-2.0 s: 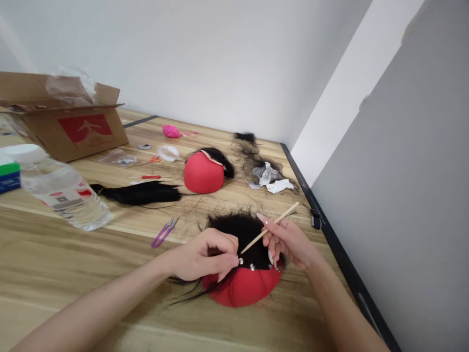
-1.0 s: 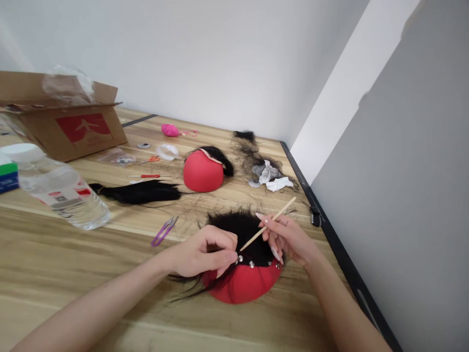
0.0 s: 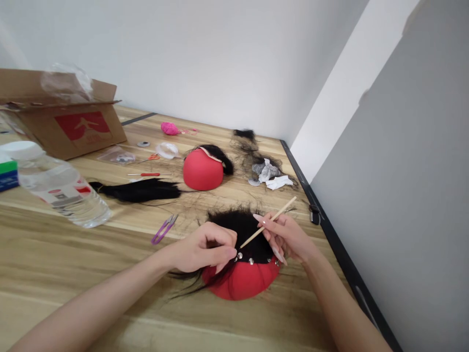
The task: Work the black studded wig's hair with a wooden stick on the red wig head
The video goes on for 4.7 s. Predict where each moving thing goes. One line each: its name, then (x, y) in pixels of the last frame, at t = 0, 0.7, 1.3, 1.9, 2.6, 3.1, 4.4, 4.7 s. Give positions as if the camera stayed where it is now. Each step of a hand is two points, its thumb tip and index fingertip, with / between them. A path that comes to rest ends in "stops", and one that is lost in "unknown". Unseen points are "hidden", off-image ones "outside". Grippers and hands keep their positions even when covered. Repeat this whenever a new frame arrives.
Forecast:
wooden stick: (268, 223) (270, 223) (269, 217) (278, 213) (257, 200) (228, 201) (177, 247) (164, 271)
left hand: (241, 254)/(214, 274) (240, 253)/(213, 274) (240, 253)/(213, 274) (240, 255)/(215, 274) (240, 255)/(216, 274) (230, 255)/(206, 275) (247, 296)/(232, 306) (250, 302)/(250, 306)
right hand: (259, 220)/(263, 229) (264, 221)/(265, 229) (262, 214)/(262, 223) (252, 231)/(244, 233) (246, 231)/(231, 227) (227, 223)/(222, 223) (211, 246)/(212, 253) (212, 261)/(214, 269)

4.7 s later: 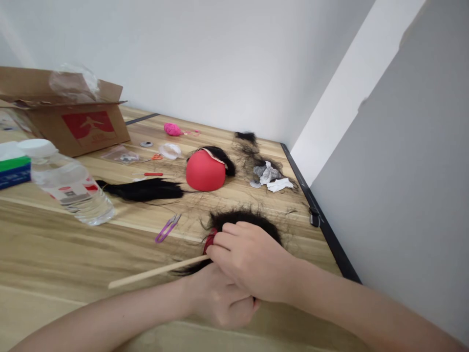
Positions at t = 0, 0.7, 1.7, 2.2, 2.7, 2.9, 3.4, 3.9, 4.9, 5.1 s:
wooden stick: (172, 267) (319, 290) (331, 282) (285, 267) (305, 243) (292, 251) (267, 244) (270, 238) (274, 207) (273, 206)
left hand: (255, 299)/(254, 304) (248, 296)/(237, 306) (233, 228)/(232, 250) (235, 236)/(237, 251) (227, 226)/(226, 245) (221, 212)/(219, 228) (228, 226)/(215, 245) (237, 307)/(220, 313) (247, 326)/(209, 322) unknown
right hand: (218, 259)/(220, 267) (276, 266)/(263, 266) (299, 237)/(284, 219) (255, 229)/(246, 227) (274, 214)/(270, 214) (255, 235)/(253, 216) (244, 233)/(239, 218) (249, 224)/(245, 217) (252, 213)/(258, 232) (251, 213)/(257, 233)

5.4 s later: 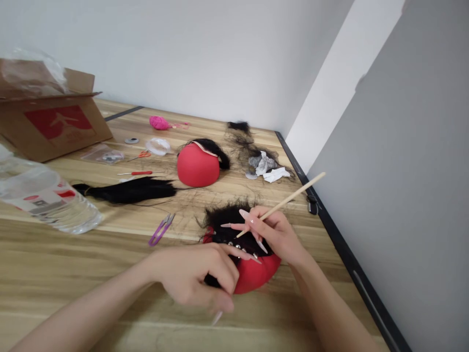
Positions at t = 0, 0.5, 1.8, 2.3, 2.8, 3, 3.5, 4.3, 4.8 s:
wooden stick: (281, 205) (284, 202) (287, 205) (281, 200) (276, 199) (276, 200) (273, 199) stops
left hand: (239, 312)/(211, 310) (237, 319)/(212, 309) (234, 338)/(209, 323) (235, 337)/(208, 323) (241, 334)/(214, 326) (246, 291)/(225, 303) (243, 248)/(231, 251) (236, 262)/(229, 267) (242, 264)/(226, 275)
right hand: (247, 216)/(251, 233) (242, 221)/(247, 242) (243, 225)/(246, 244) (239, 224)/(243, 243) (243, 219)/(245, 242) (251, 213)/(245, 239) (256, 205)/(251, 227) stops

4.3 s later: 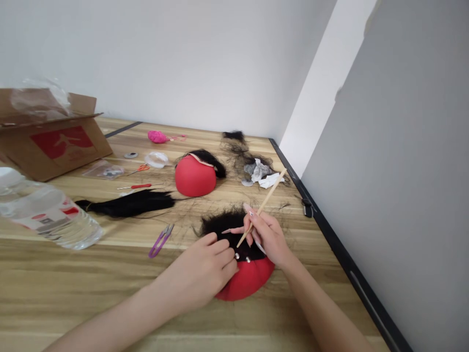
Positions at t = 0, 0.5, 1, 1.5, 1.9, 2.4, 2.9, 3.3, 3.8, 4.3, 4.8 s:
wooden stick: (262, 208) (263, 208) (264, 208) (265, 210) (265, 209) (262, 208) (256, 207) (243, 203) (247, 202) (252, 204) (254, 205)
left hand: (233, 268)/(227, 273) (237, 268)/(223, 280) (239, 250)/(230, 258) (232, 255)/(227, 263) (241, 272)/(228, 284) (242, 280)/(220, 298) (240, 264)/(217, 281) (240, 265)/(216, 280) (242, 267)/(217, 279) stops
right hand: (248, 211)/(245, 232) (250, 210)/(246, 231) (250, 209)/(245, 231) (253, 209)/(246, 231) (252, 209)/(246, 231) (250, 209)/(246, 231) (243, 212)/(243, 234) (230, 226)/(234, 240) (232, 223)/(236, 239) (231, 224)/(238, 238) (235, 220)/(240, 236)

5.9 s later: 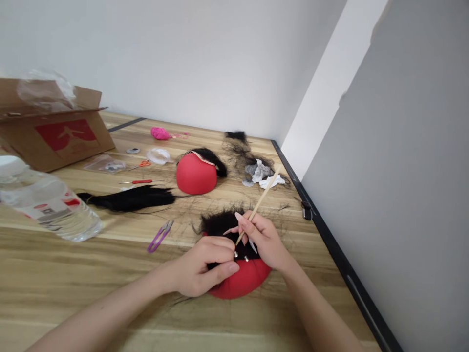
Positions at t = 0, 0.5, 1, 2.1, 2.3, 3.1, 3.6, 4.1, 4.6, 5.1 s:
wooden stick: (258, 205) (258, 205) (252, 202) (257, 205) (259, 205) (258, 205) (280, 219) (298, 246) (346, 226) (273, 275)
left hand: (239, 267)/(215, 280) (231, 243)/(210, 266) (231, 244)/(210, 266) (232, 240)/(211, 264) (232, 240)/(211, 263) (233, 240)/(212, 264) (233, 242)/(212, 265) (234, 243)/(212, 266) (229, 235)/(217, 260) (230, 240)/(228, 256)
right hand: (238, 218)/(240, 234) (237, 218)/(241, 235) (230, 228)/(237, 236) (232, 227)/(238, 231) (237, 222)/(239, 231) (231, 228)/(244, 233) (242, 238)/(242, 249) (252, 255)/(242, 260) (292, 198)/(280, 200) (243, 247)/(226, 240)

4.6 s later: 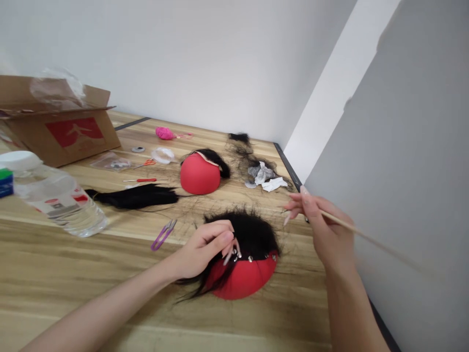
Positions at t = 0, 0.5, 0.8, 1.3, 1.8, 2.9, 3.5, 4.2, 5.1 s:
wooden stick: (352, 229) (279, 275) (289, 266) (303, 239) (329, 243) (325, 242) (292, 222) (288, 221) (287, 222)
left hand: (235, 234)/(222, 259) (236, 240)/(232, 255) (233, 261)/(230, 282) (220, 226)/(207, 245) (233, 288)/(206, 292) (233, 304)/(207, 295) (236, 307)/(205, 299) (235, 308)/(206, 297) (234, 308)/(206, 295)
right hand: (298, 200)/(285, 202) (249, 246)/(232, 239) (256, 231)/(247, 234) (273, 210)/(272, 211) (297, 204)/(266, 204) (255, 222)/(258, 235) (243, 227)/(253, 238) (238, 231)/(253, 247) (236, 233)/(248, 249)

